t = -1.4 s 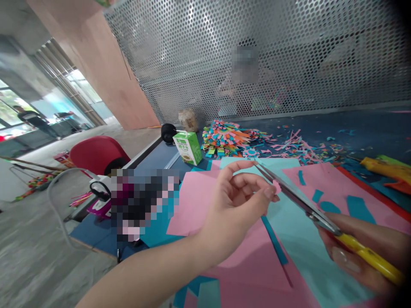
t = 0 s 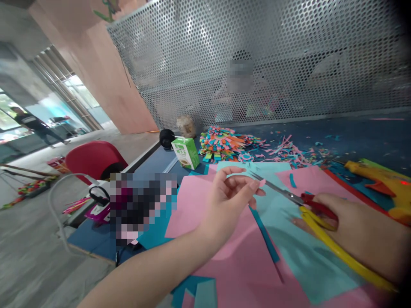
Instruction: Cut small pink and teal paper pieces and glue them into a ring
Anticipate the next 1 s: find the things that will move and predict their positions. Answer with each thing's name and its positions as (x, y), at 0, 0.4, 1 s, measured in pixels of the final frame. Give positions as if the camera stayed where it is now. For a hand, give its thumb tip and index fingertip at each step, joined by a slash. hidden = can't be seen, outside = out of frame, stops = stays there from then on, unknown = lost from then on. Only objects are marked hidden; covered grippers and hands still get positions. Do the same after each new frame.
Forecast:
scissors with red and yellow handles: hidden (304, 222) (303, 212)
left hand: (259, 178)/(243, 173) (271, 183)/(256, 186) (264, 180)/(252, 182)

